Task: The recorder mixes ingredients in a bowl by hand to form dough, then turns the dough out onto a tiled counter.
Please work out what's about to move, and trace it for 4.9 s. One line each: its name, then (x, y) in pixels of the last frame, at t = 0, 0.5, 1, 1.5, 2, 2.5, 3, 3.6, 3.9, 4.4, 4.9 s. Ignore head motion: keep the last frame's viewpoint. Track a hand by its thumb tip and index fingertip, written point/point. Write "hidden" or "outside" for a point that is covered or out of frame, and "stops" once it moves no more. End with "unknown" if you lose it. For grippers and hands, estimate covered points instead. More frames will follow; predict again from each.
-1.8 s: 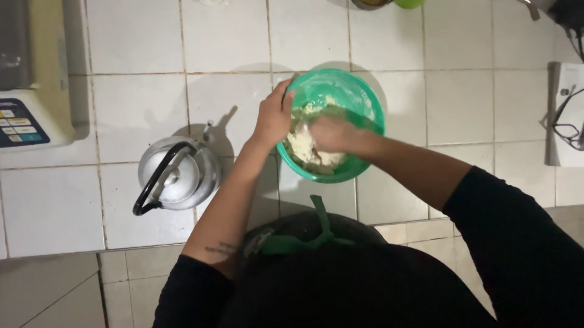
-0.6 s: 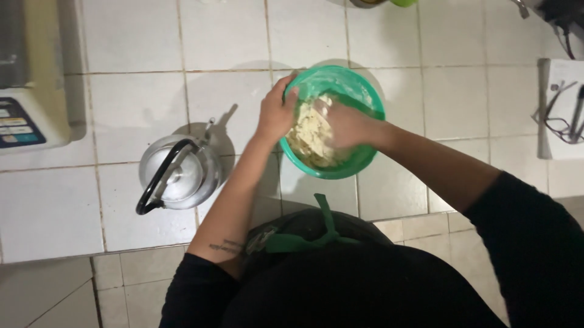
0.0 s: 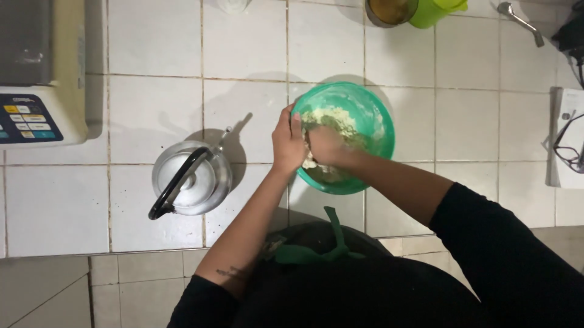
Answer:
green plastic bowl: (342, 138) (342, 142) (341, 142) (346, 141) (350, 143) (347, 140) (342, 132) (338, 125) (333, 130) (334, 136) (337, 137)
pale crumbly dough: (329, 139) (325, 150) (325, 151) (330, 146) (337, 146) (332, 155) (323, 139) (329, 143) (315, 151) (320, 145) (324, 155)
left hand: (295, 114)/(296, 103) (304, 123)/(295, 111) (301, 126)/(297, 117) (309, 112)/(306, 103) (312, 131)/(302, 118) (309, 106)/(308, 97) (305, 100)/(302, 90) (295, 109)/(291, 104) (294, 97)/(291, 96) (303, 100)/(300, 92) (306, 98)/(307, 88)
right hand: (311, 148)/(312, 144) (344, 177)/(327, 127) (318, 144)/(316, 130) (337, 150)/(329, 116) (347, 128)/(343, 109) (323, 144)/(315, 128) (324, 159)/(321, 154) (307, 142)/(299, 111) (303, 156)/(298, 142) (336, 136)/(335, 124) (319, 134)/(319, 126)

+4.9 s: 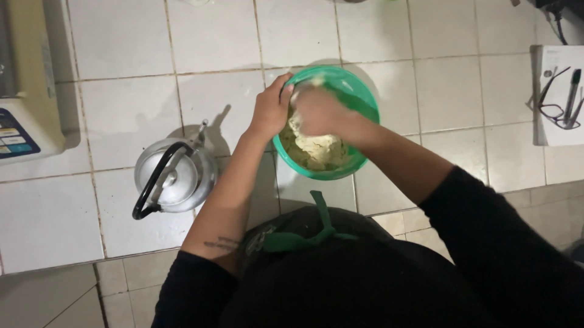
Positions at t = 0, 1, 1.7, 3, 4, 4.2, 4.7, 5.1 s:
green plastic bowl: (326, 123) (329, 121) (331, 120) (329, 123) (337, 116) (338, 116) (336, 121) (341, 119)
pale crumbly dough: (315, 143) (313, 136) (316, 136) (314, 139) (322, 130) stops
left hand: (289, 87)/(290, 77) (289, 86)/(291, 73) (292, 86)/(294, 72) (293, 88)/(296, 73) (296, 95)/(293, 79) (299, 96)/(296, 81) (304, 112)/(286, 90) (304, 123)/(296, 102)
right hand: (307, 122)/(307, 114) (314, 108)/(307, 95) (313, 109)/(312, 100) (318, 111)/(316, 109) (317, 105)/(308, 100) (340, 94)/(334, 72) (337, 109)/(330, 95) (333, 106)/(332, 103)

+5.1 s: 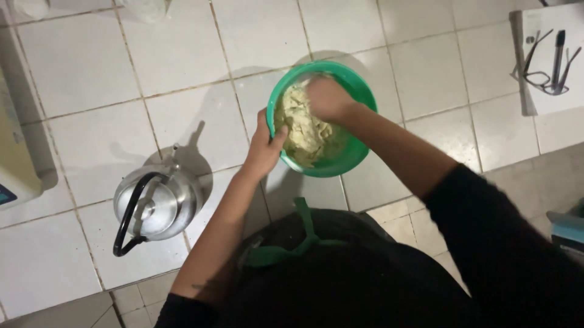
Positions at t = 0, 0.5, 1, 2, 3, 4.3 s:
green plastic bowl: (322, 119) (314, 114) (320, 117) (328, 109) (316, 118) (311, 127)
pale crumbly dough: (307, 126) (301, 118) (306, 132) (314, 122) (302, 117) (297, 133)
left hand: (284, 128)/(273, 107) (271, 113)/(267, 102) (276, 98)/(273, 76) (289, 112)/(270, 80) (272, 107)/(272, 94) (266, 115)/(264, 106)
right hand: (316, 104)/(315, 100) (316, 93)/(314, 89) (288, 115)/(287, 114) (299, 120)/(287, 115) (315, 104)/(306, 91) (307, 142)/(298, 122)

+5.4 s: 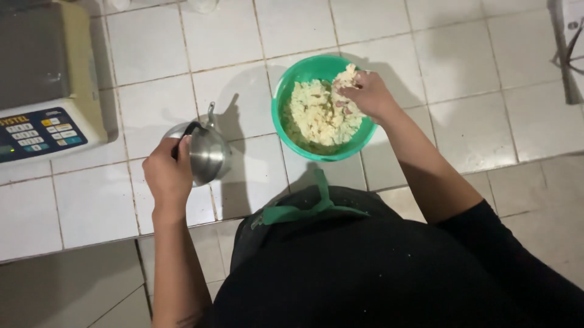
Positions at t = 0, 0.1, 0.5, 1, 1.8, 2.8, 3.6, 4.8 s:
metal kettle with black handle: (198, 154) (202, 152) (249, 161) (255, 137) (250, 140) (229, 145) (186, 170) (186, 170)
pale crumbly dough: (319, 115) (319, 115) (319, 115) (319, 115) (319, 115) (319, 115) (319, 115) (308, 108)
left hand: (186, 137)/(182, 141) (196, 137)/(191, 140) (260, 125)/(245, 133) (297, 102)/(273, 111) (302, 94)/(282, 100) (230, 120)/(218, 135) (256, 111)/(241, 99) (274, 116)/(265, 94)
right hand: (340, 92)/(338, 85) (338, 98)/(340, 89) (340, 102)/(342, 88) (340, 100)/(345, 86) (352, 90)/(350, 82) (351, 88)/(345, 85) (336, 116)/(345, 105) (299, 123)/(315, 112)

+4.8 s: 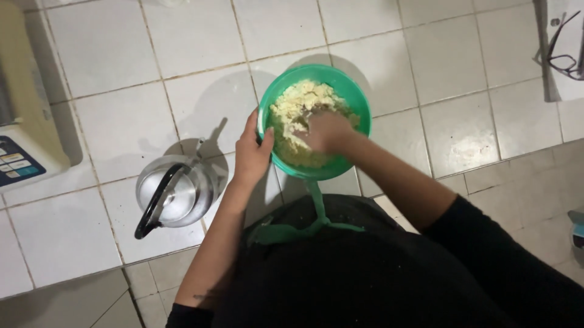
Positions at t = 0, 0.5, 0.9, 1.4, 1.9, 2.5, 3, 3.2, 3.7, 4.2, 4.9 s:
green plastic bowl: (315, 122) (317, 127) (314, 116) (316, 108) (315, 113) (314, 112) (319, 113) (318, 103) (318, 102) (319, 99) (308, 96)
pale crumbly dough: (305, 116) (311, 125) (310, 108) (310, 103) (308, 105) (306, 103) (316, 104) (315, 93) (308, 101) (313, 92) (299, 95)
left hand: (271, 131)/(259, 107) (273, 120)/(252, 109) (272, 121)/(256, 118) (265, 111)/(253, 98) (266, 114)/(261, 98) (266, 116)/(262, 104) (271, 120)/(267, 111) (275, 118)/(270, 112) (271, 103)/(265, 89) (268, 98)/(263, 85) (257, 84)/(255, 76)
right hand: (297, 134)/(312, 119) (327, 151)/(337, 147) (303, 125)/(303, 118) (322, 150)/(319, 148) (291, 115)/(291, 103) (304, 131)/(296, 116) (283, 127)/(282, 121) (281, 117)/(284, 114) (324, 87)/(327, 83) (283, 111)/(285, 102) (313, 79)/(314, 79)

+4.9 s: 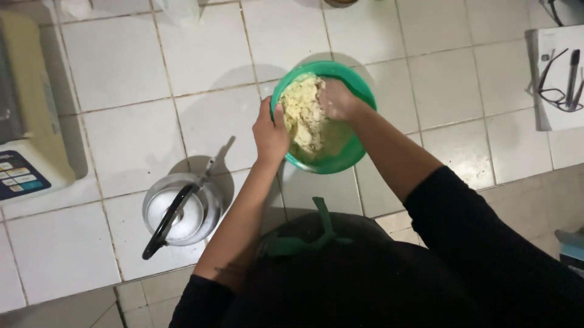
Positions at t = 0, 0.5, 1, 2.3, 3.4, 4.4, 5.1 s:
green plastic bowl: (324, 118) (325, 119) (328, 128) (326, 129) (319, 126) (320, 136) (323, 135)
pale crumbly dough: (307, 115) (306, 127) (313, 135) (315, 140) (306, 139) (313, 153) (317, 151)
left hand: (279, 105)/(275, 98) (271, 106)/(275, 99) (278, 106)/(281, 102) (287, 115)/(278, 106) (277, 107)/(275, 103) (279, 104)/(279, 94) (282, 104)/(278, 99)
right hand: (322, 101)/(322, 101) (310, 157)/(306, 142) (317, 105)/(314, 104) (329, 141)/(326, 124) (304, 155)/(300, 149) (336, 166)/(328, 162) (324, 115)/(321, 108)

